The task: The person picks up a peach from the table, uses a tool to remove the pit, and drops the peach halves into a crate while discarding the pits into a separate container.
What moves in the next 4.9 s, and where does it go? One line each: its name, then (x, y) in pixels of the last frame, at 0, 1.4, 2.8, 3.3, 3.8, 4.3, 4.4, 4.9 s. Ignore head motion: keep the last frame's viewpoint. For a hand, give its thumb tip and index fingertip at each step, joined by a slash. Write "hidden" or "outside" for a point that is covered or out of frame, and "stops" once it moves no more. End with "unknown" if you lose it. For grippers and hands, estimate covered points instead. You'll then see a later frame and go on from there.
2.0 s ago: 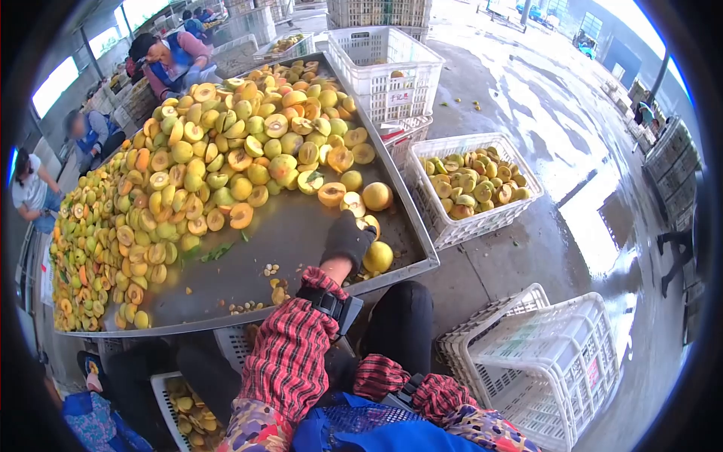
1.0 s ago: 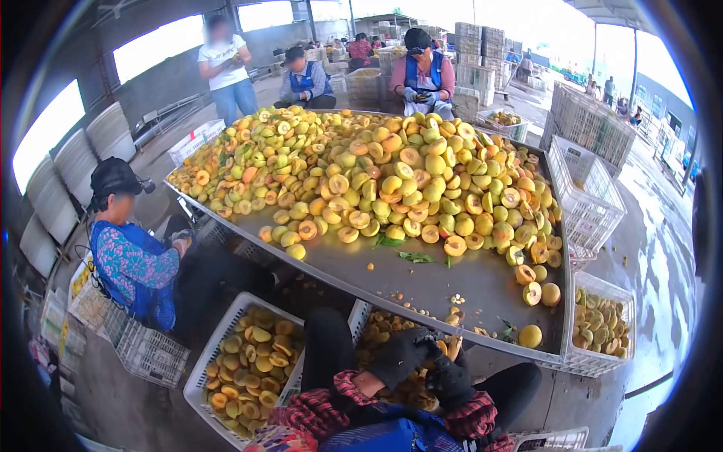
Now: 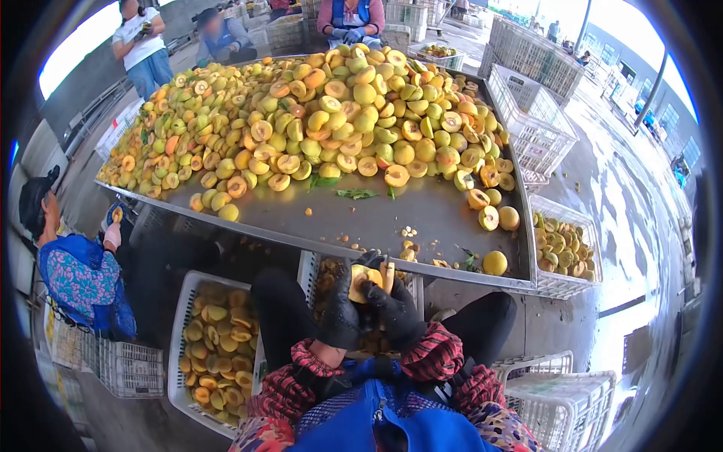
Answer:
wooden-handled pitting tool: (389, 278) (363, 303) (365, 316) (360, 317) (353, 319) (347, 318) (345, 316) (353, 321)
yellow peach half: (363, 282) (346, 292) (355, 303) (350, 306) (348, 305) (346, 302) (346, 300) (344, 307)
left hand: (343, 266)/(372, 259) (336, 278)/(349, 271) (352, 292)/(363, 288) (353, 296)/(359, 292) (346, 289)/(355, 289) (342, 281)/(355, 286) (337, 279)/(351, 284) (351, 300)/(358, 294)
right hand: (369, 288)/(365, 276) (366, 320)/(368, 310) (359, 333)/(367, 321) (356, 341)/(350, 328) (347, 340)/(338, 328) (342, 335)/(337, 333) (339, 329)/(335, 330) (351, 338)/(354, 331)

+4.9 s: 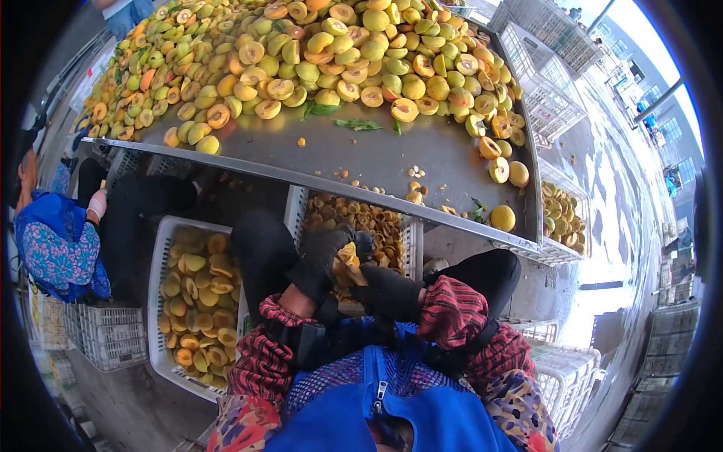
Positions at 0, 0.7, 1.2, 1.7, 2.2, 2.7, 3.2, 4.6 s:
wooden-handled pitting tool: (356, 273) (352, 269) (362, 268) (353, 258) (349, 256) (345, 259) (349, 270) (378, 224)
yellow peach half: (346, 257) (346, 249) (347, 254) (341, 245) (339, 240) (336, 240) (343, 249) (349, 264)
left hand: (355, 248)/(362, 241) (341, 235)/(353, 232) (342, 226)/(364, 228) (339, 233)/(349, 227) (338, 233)/(337, 218) (336, 231)/(338, 218) (335, 229)/(351, 230) (349, 237)/(354, 227)
right hand: (354, 294)/(355, 285) (349, 282)/(346, 281) (361, 287)/(357, 284) (351, 269)/(346, 272) (348, 277)/(337, 273) (341, 287)/(331, 284) (343, 288)/(338, 281) (368, 238)/(366, 240)

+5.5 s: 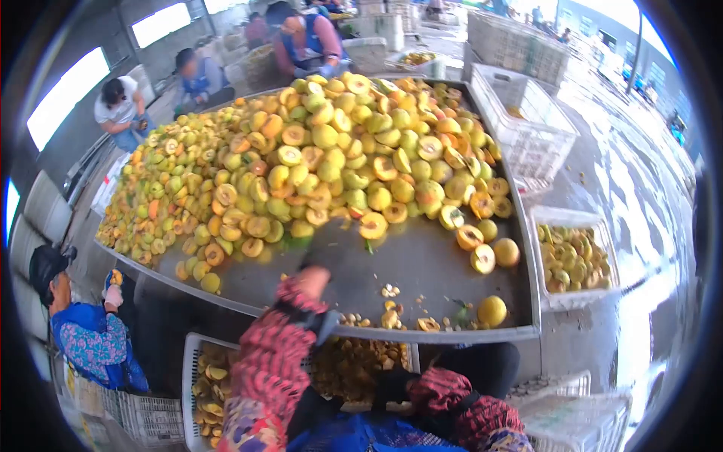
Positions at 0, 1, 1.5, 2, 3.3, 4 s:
wooden-handled pitting tool: hidden (418, 335) (389, 349) (385, 354) (337, 356) (336, 351)
yellow peach half: (373, 226) (369, 339) (372, 354) (371, 356) (313, 347) (320, 347)
left hand: (354, 231)/(346, 225) (367, 344)/(365, 323) (364, 369)/(365, 354) (361, 367)/(362, 356) (282, 331)/(317, 317) (297, 331)/(322, 319)
right hand: (369, 387)/(366, 376) (404, 360)/(403, 340) (374, 368)/(374, 351) (368, 372)/(372, 353) (349, 360)/(335, 367) (338, 374)/(341, 357)

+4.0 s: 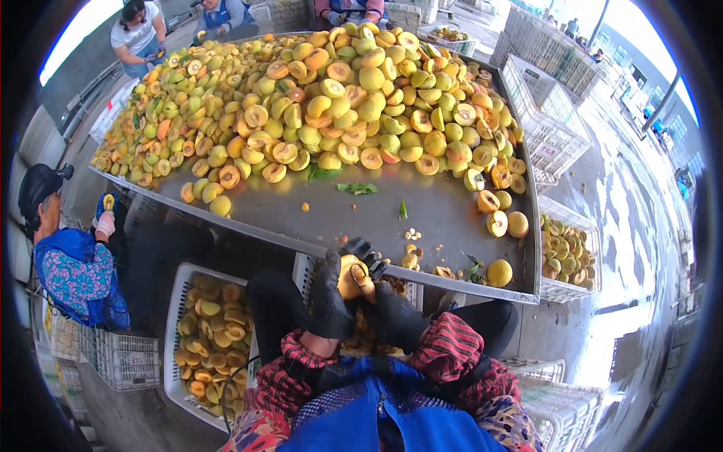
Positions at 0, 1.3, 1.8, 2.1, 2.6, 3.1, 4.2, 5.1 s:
wooden-handled pitting tool: (365, 284) (355, 302) (353, 293) (365, 293) (373, 284) (372, 274) hidden (387, 292)
yellow peach half: (351, 277) (348, 283) (348, 273) (345, 282) (352, 286) (338, 293) hidden hidden
yellow peach half: (372, 158) (372, 158) (372, 158) (372, 158) (372, 158) (372, 158) (379, 161) (362, 276)
left hand: (334, 256)/(360, 246) (342, 270)/(351, 268) (334, 263)/(348, 253) (329, 263)/(351, 255) (339, 269)/(358, 259) (328, 277)/(333, 268) (387, 161)/(379, 150) (344, 241)/(380, 243)
right hand: (365, 308)/(368, 291) (352, 324)/(353, 314) (356, 306)/(349, 315) (363, 312)/(350, 317) (362, 298)/(357, 287) (367, 282)/(357, 281) (380, 318)/(377, 314) (388, 314)/(389, 296)

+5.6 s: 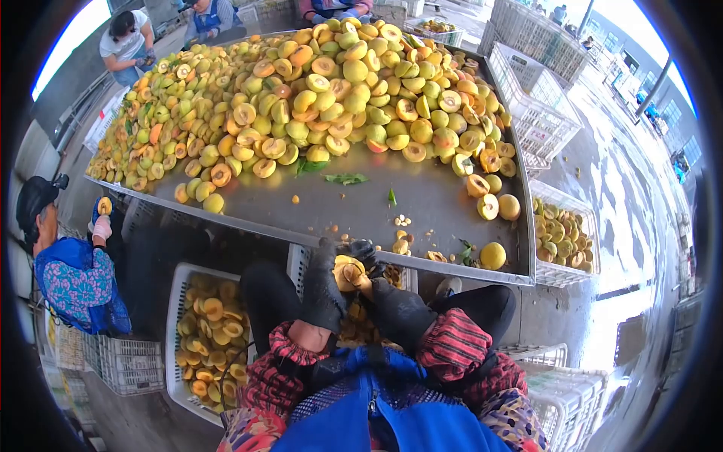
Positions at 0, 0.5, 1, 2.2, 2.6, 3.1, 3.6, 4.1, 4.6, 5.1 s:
wooden-handled pitting tool: (363, 284) (355, 292) (350, 290) (346, 301) (347, 294) (369, 296) (392, 297) (397, 294) (402, 289) (389, 282)
yellow peach half: (488, 207) (488, 207) (488, 207) (488, 207) (488, 207) (488, 207) (488, 207) (490, 218) (404, 212) (363, 260)
left hand: (331, 247)/(350, 248) (335, 257)/(340, 255) (331, 260)/(343, 264) (342, 277)/(343, 267) (337, 268)/(348, 260) (272, 274)/(274, 262) (407, 215)/(408, 197) (499, 215)/(503, 202) (418, 209)/(422, 198) (348, 239)/(373, 228)
right hand: (369, 299)/(371, 296) (355, 315)/(364, 301) (349, 311)/(350, 295) (343, 322)/(335, 309) (349, 308)/(341, 315) (367, 312)/(359, 309) (384, 307)/(380, 310) (380, 311)/(376, 305) (397, 305)/(389, 299) (388, 309)/(387, 294)

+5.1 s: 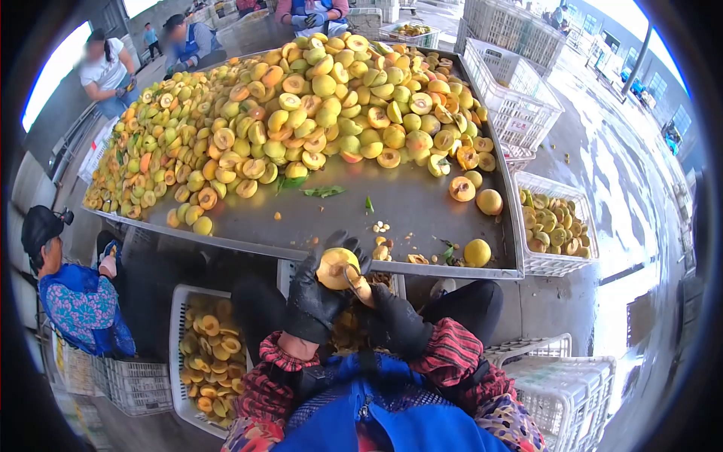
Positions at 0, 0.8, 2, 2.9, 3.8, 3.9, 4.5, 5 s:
wooden-handled pitting tool: (360, 287) (339, 302) (330, 299) (327, 314) (318, 319) (314, 317) (317, 315) (319, 311)
yellow peach half: (337, 268) (331, 288) (320, 289) (318, 302) (322, 301) (319, 299) (321, 295) (325, 288)
left hand: (315, 248)/(340, 237) (339, 280)/(342, 270) (307, 274)/(318, 265) (319, 298)/(319, 286) (319, 301)/(322, 294) (315, 297)/(318, 291) (303, 289)/(316, 291) (306, 289)/(320, 287)
right hand: (362, 313)/(360, 299) (341, 328)/(340, 304) (334, 327)/(324, 284) (325, 334)/(330, 331) (316, 335)/(312, 334) (313, 332)/(308, 333) (318, 329)/(315, 331) (326, 324)/(328, 330)

